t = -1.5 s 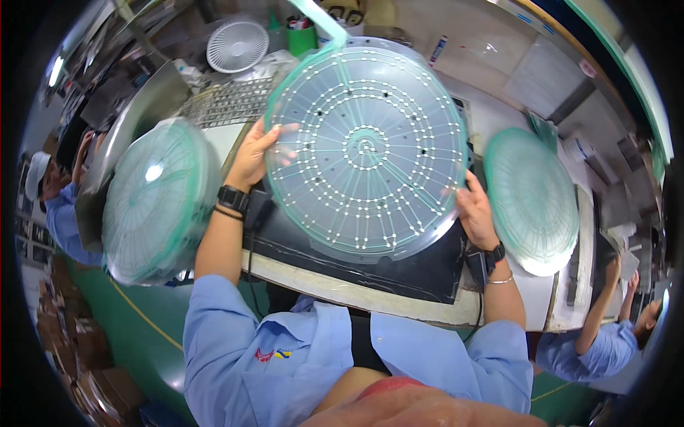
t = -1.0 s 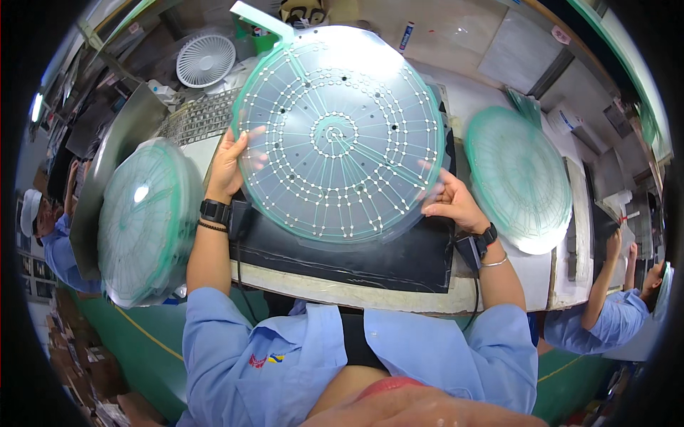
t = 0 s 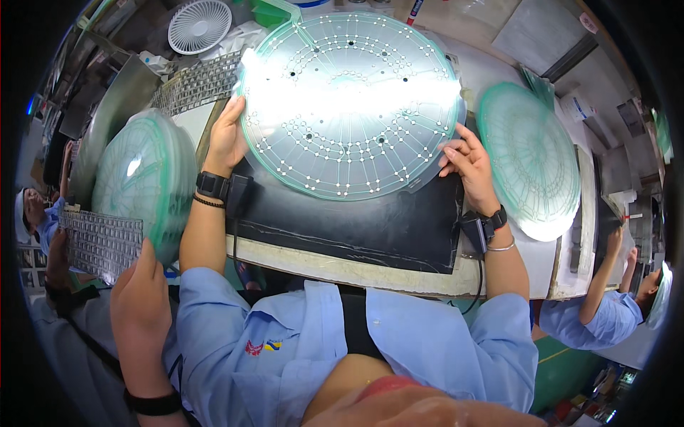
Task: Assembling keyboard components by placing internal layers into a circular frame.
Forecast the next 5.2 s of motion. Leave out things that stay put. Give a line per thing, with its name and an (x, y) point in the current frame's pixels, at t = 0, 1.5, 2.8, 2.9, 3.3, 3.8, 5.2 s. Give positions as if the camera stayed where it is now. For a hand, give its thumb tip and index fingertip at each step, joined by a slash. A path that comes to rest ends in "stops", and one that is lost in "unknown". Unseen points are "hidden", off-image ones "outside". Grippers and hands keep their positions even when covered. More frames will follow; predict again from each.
round translucent circuit membrane with green ribbon tail: (349, 105) (355, 141) (368, 125) (359, 129) (351, 130) (368, 123) (365, 128)
left hand: (240, 96)/(256, 84) (249, 98)/(272, 92) (211, 118)/(232, 109) (184, 230)/(209, 207) (187, 259)/(220, 237) (273, 105)/(283, 90) (281, 101)/(291, 89)
right hand: (451, 149)/(451, 124) (464, 132)/(460, 114) (473, 137)/(481, 120) (471, 135)/(479, 118) (466, 133)/(473, 116) (466, 136)/(471, 119) unknown

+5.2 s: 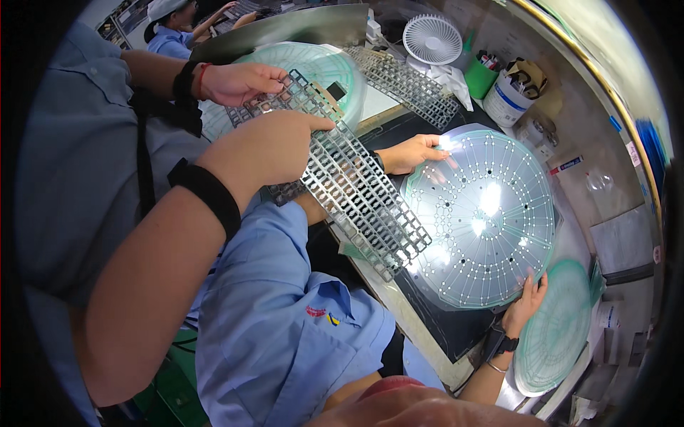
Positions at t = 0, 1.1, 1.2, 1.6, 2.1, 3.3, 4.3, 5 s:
left hand: (448, 153)/(456, 150) (448, 153)/(457, 151) (449, 154)/(458, 151) (450, 154)/(457, 152) (448, 155)/(457, 150) (448, 158)/(455, 153) (355, 106)/(363, 108) (296, 90)/(304, 94)

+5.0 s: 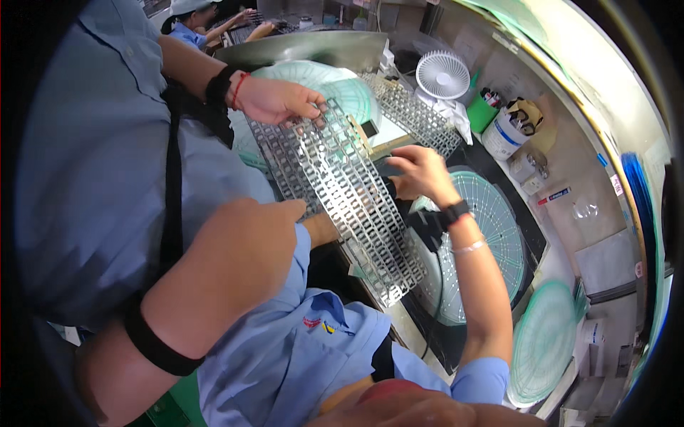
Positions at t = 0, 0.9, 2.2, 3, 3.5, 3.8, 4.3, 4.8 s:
round translucent circuit membrane with green ribbon tail: (476, 243) (456, 251) stops
perforated silver-black keyboard layers: (417, 117) (447, 159) (438, 143) (450, 153) (427, 133) (424, 136) stops
left hand: (318, 115)/(324, 119) (436, 184)/(448, 173) (421, 140)/(429, 132) (350, 204)/(358, 187) (266, 229)/(275, 200) (262, 221)/(272, 196) (258, 220)/(269, 196) (427, 164)/(433, 147)
right hand: (393, 162)/(394, 156) (503, 192)/(500, 184) (478, 222)/(485, 208) (471, 228)/(476, 212) (462, 203)/(463, 191) (396, 100)/(392, 85) (326, 83)/(316, 65) (420, 165)/(413, 146)

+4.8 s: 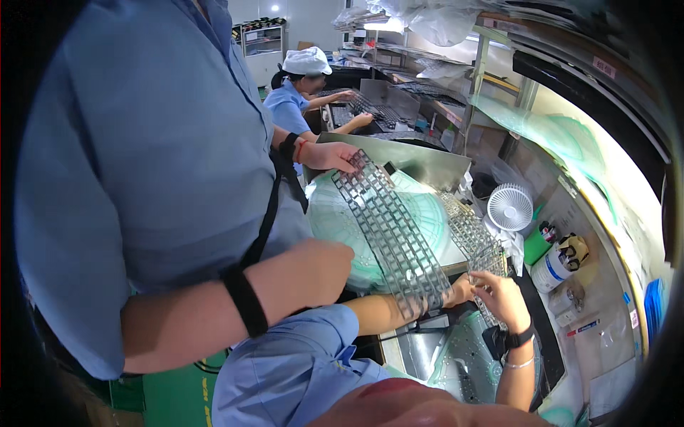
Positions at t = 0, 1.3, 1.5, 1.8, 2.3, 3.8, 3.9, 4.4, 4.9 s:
perforated silver-black keyboard layers: (481, 262) (491, 274) (492, 279) (492, 281) (506, 280) (507, 301) (506, 301) (493, 219) (387, 239)
left hand: (480, 290)/(489, 276) (484, 276)/(491, 275) (483, 273)/(490, 271) (485, 271)/(492, 269) (490, 269)/(491, 266) (488, 315)/(495, 313) (487, 315)/(494, 312) (485, 312)/(494, 302) (484, 312)/(492, 303)
right hand: (474, 292)/(474, 275) (502, 280)/(516, 265) (507, 300)/(521, 284) (511, 300)/(524, 288) (528, 282)/(532, 272) (528, 311)/(527, 304) (527, 310)/(527, 304) (519, 237)/(519, 223) (415, 223)/(428, 203)

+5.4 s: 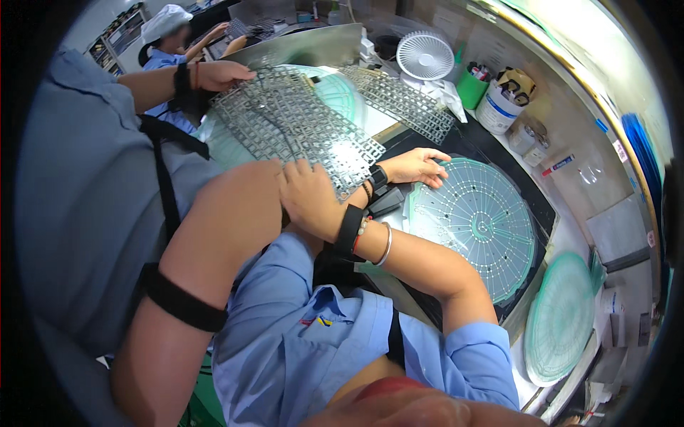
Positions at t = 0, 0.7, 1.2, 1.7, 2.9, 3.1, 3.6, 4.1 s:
perforated silver-black keyboard layers: (299, 133) (447, 101) (495, 181) (491, 184) (414, 37) (300, 26) (284, 130) hidden
left hand: (441, 170)/(448, 162) (447, 166)/(457, 162) (410, 111)/(451, 141) (434, 141)/(444, 146) (422, 136)/(433, 148) (431, 140)/(440, 149) (434, 143)/(440, 151) (433, 150)/(431, 137)
right hand: (288, 195)/(284, 175) (465, 120)/(453, 97) (523, 237)/(519, 223) (522, 238)/(519, 224) (455, 110)/(444, 85) (335, 111)/(312, 92) (339, 189)/(330, 170) (537, 263)/(547, 247)

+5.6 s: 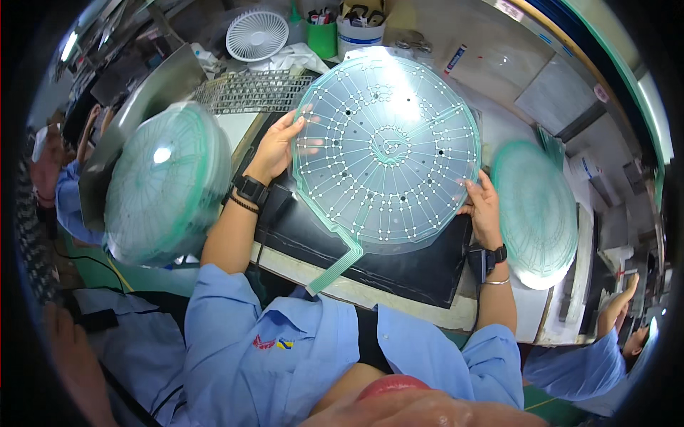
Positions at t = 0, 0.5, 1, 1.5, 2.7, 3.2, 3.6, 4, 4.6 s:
round translucent circuit membrane with green ribbon tail: (387, 149) (392, 150) (381, 162) (363, 169) (370, 182) stops
perforated dark keyboard sheet: (252, 92) (252, 92) (252, 92) (252, 92) (264, 77) (337, 108) (366, 122) (368, 127) (367, 132)
left hand: (302, 119)/(311, 107) (305, 125)/(308, 109) (313, 135)/(317, 118) (327, 140)/(331, 127) (309, 116)/(299, 101) (278, 104)/(287, 93) (298, 118)/(293, 97) (286, 108)/(302, 114) (299, 115)/(307, 118)
right hand: (469, 183)/(466, 169) (469, 187)/(472, 169) (469, 190)/(473, 174) (439, 140)/(438, 123) (321, 53)/(317, 42) (421, 107)/(418, 97) (442, 123)/(438, 113) stops

